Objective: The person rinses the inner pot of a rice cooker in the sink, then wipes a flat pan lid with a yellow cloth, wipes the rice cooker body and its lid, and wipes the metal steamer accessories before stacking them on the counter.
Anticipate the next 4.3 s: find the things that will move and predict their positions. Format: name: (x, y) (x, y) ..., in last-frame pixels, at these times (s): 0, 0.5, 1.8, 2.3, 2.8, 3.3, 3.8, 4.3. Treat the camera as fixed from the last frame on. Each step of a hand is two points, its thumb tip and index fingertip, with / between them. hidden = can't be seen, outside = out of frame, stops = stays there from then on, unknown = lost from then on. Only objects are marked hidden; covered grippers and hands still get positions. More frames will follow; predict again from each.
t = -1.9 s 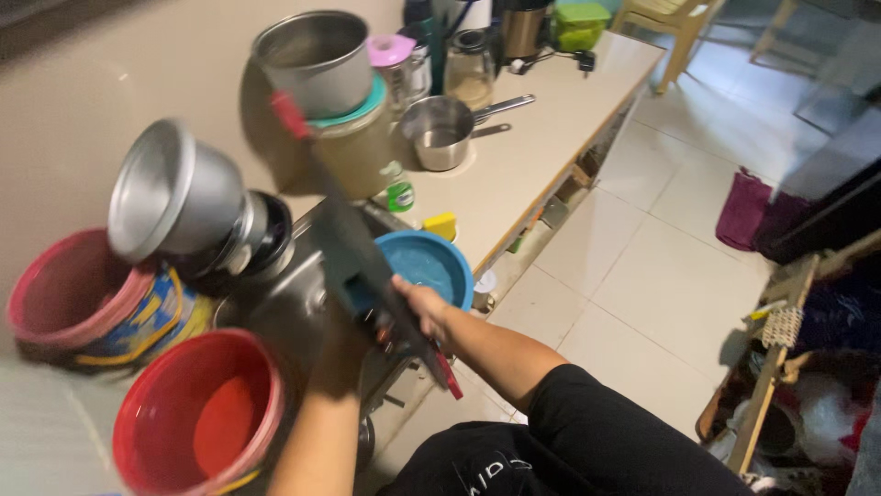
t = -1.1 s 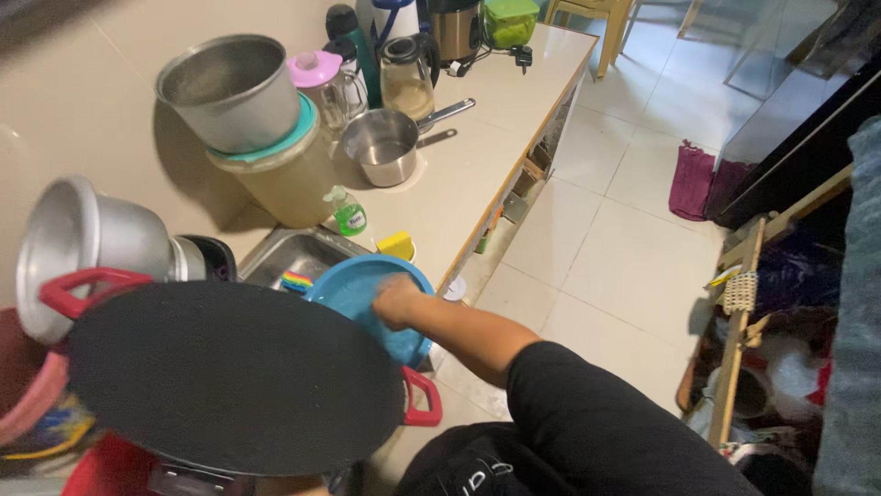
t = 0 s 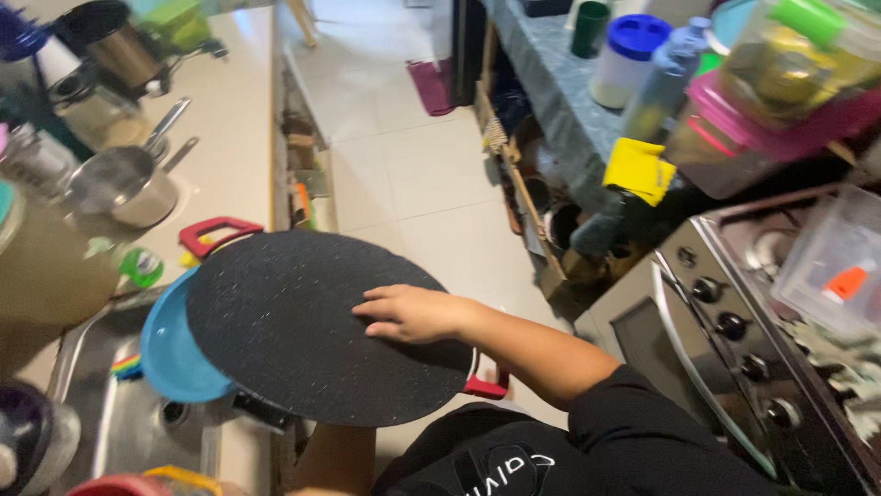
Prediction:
black round griddle pan with red handles: (328, 327) (436, 265) (462, 257) (372, 319) hidden hidden hidden hidden
yellow cloth: (639, 169) (639, 169) (632, 153) (450, 363) (260, 481) (240, 350) outside outside
left hand: (335, 313)/(362, 306) (437, 251)/(455, 253) (471, 232)/(487, 234) (375, 304)/(403, 290) unknown
right hand: (372, 335)/(355, 312) (507, 253)/(495, 233) (641, 147)/(634, 137) (456, 381)/(419, 363) (313, 455)/(280, 421) (257, 359)/(255, 314) outside/(108, 456) outside/(67, 476)

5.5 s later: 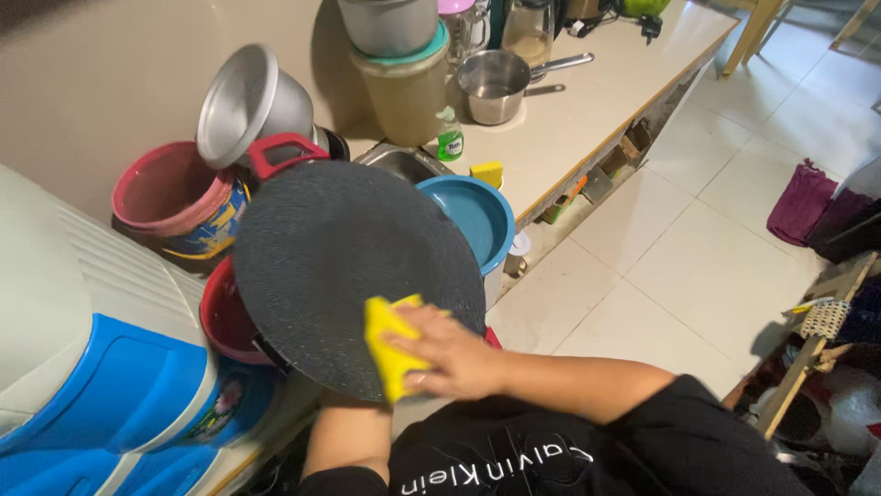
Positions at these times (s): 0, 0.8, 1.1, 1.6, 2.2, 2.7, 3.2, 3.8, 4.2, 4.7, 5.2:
black round griddle pan with red handles: hidden hidden (376, 274) (421, 301) (417, 285) (431, 291) (416, 273) (380, 243) (371, 237) (423, 229) (511, 237)
yellow cloth: (394, 343) (464, 252) (500, 273) (532, 252) (424, 255) (434, 198) (472, 195) (474, 274) (493, 294) (527, 303) (594, 316)
right hand: (415, 378)/(394, 332) (458, 275)/(465, 241) (491, 273)/(482, 256) (526, 263)/(509, 233) (431, 294)/(424, 258) (421, 223)/(436, 187) (454, 225)/(472, 187) (471, 296)/(473, 268) (486, 281)/(475, 273) (516, 294)/(506, 285) (589, 303)/(579, 291)

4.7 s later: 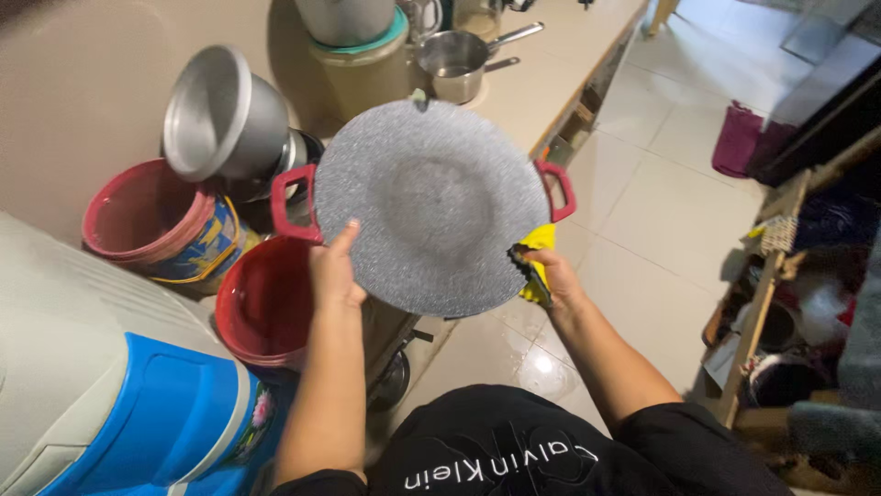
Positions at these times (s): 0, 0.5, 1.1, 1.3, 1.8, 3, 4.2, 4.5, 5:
black round griddle pan with red handles: (431, 207) (514, 201) (570, 153) (555, 145) (514, 127) (542, 82) (648, 55) (615, 34) (576, 29)
yellow cloth: (537, 262) (600, 262) (649, 169) (611, 160) (532, 136) (508, 80) (617, 107) (595, 72) (576, 40)
left hand: (353, 225)/(333, 206) (453, 247)/(454, 229) (532, 222)/(532, 206) (525, 215)/(524, 202) (498, 204)/(491, 187) (554, 153)/(520, 145) (652, 116)/(627, 121) (620, 85)/(604, 86) (584, 74)/(570, 74)
right hand: (525, 255)/(514, 249) (593, 251)/(581, 243) (639, 193)/(664, 159) (607, 185)/(622, 142) (538, 169)/(521, 135) (523, 109)/(496, 82) (641, 109)/(611, 115) (615, 74)/(590, 80) (598, 42)/(572, 46)

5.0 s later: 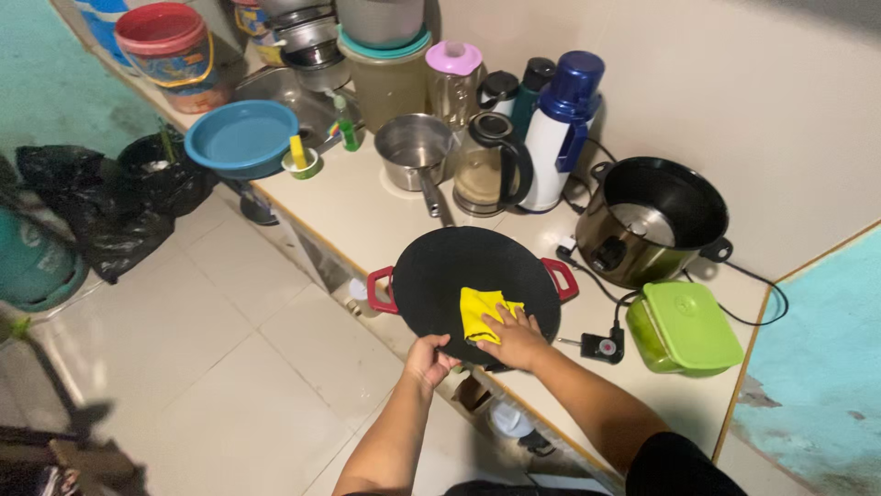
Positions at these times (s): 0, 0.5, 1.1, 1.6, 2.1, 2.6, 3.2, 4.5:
black round griddle pan with red handles: (475, 293) (491, 273) (490, 259) stops
yellow cloth: (483, 313) (497, 298) (521, 263) (418, 181) (302, 93) outside (268, 0) outside
left hand: (447, 337)/(455, 324) (462, 313)/(468, 304) (413, 278)/(419, 283) (300, 201)/(311, 200) (206, 105)/(219, 106) (172, 34)/(194, 40) (233, 14)/(252, 24) outside
right hand: (480, 345)/(485, 316) (505, 327)/(501, 308) (527, 266)/(530, 257) (429, 184)/(422, 181) (312, 87)/(309, 85) outside outside outside

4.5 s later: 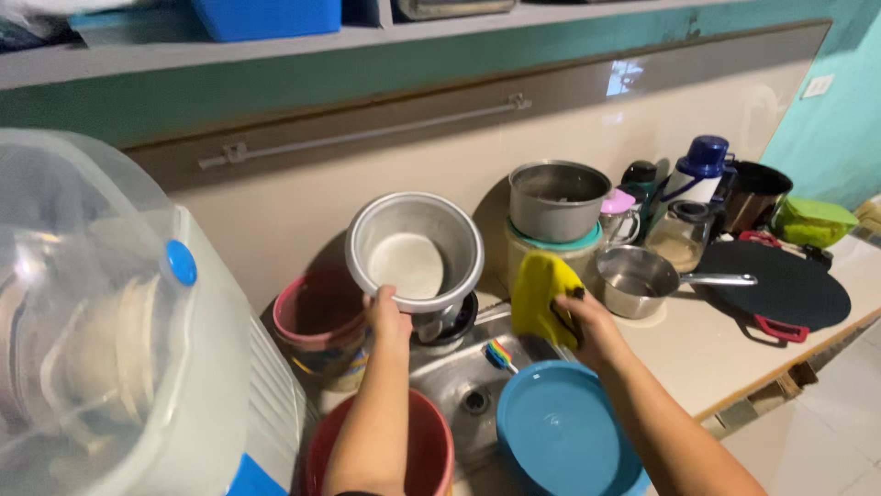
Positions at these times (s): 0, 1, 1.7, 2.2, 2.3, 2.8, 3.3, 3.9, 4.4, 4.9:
yellow cloth: (545, 296) (546, 373) (538, 432) (557, 424) (561, 422) (577, 352) (582, 351) (578, 369) (547, 412) (512, 459)
silver rice cooker inner pot: (414, 252) (578, 358) (555, 361) (556, 335) (561, 352) (619, 406) (629, 400) (616, 398) (632, 440) (542, 397)
left hand: (392, 288)/(382, 277) (559, 384)/(546, 385) (519, 373)/(510, 378) (565, 371)/(547, 378) (544, 369)/(529, 376) (577, 387)/(554, 394) (584, 390)/(571, 400) (550, 390)/(544, 394) (588, 418)/(572, 429) (518, 399)/(497, 410)
right hand: (563, 300)/(552, 282) (533, 392)/(517, 391) (542, 458)/(516, 422) (549, 426)/(544, 397) (561, 444)/(540, 410) (591, 390)/(582, 350) (592, 357)/(589, 342) (608, 361)/(615, 332) (558, 398)/(555, 385) (507, 485)/(482, 442)

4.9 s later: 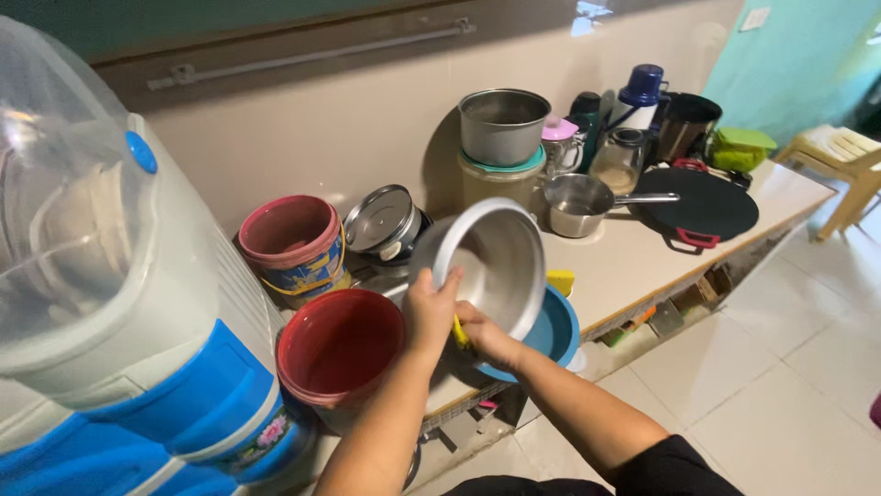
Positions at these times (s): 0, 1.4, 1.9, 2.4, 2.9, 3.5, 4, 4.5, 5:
yellow cloth: (460, 332) (507, 274) (539, 271) (529, 260) (600, 322) hidden hidden (583, 287) (583, 300)
silver rice cooker inner pot: (480, 273) (513, 290) (545, 293) (531, 295) (534, 284) (551, 260) (524, 249) (554, 228) (562, 237)
left hand: (459, 274)/(443, 288) (481, 271)/(468, 288) (511, 300)/(494, 309) (502, 304)/(484, 305) (467, 282)/(461, 292) (546, 318)/(515, 315) (546, 303)/(546, 304) (447, 235)/(438, 236) (409, 257)/(408, 263)
right hand: (456, 352)/(435, 323) (494, 330)/(505, 284) (513, 312)/(533, 277) (505, 309)/(521, 270) (592, 277)/(571, 271) (591, 241)/(549, 233) (580, 267)/(566, 276) (580, 271)/(575, 276) (582, 277)/(577, 282)

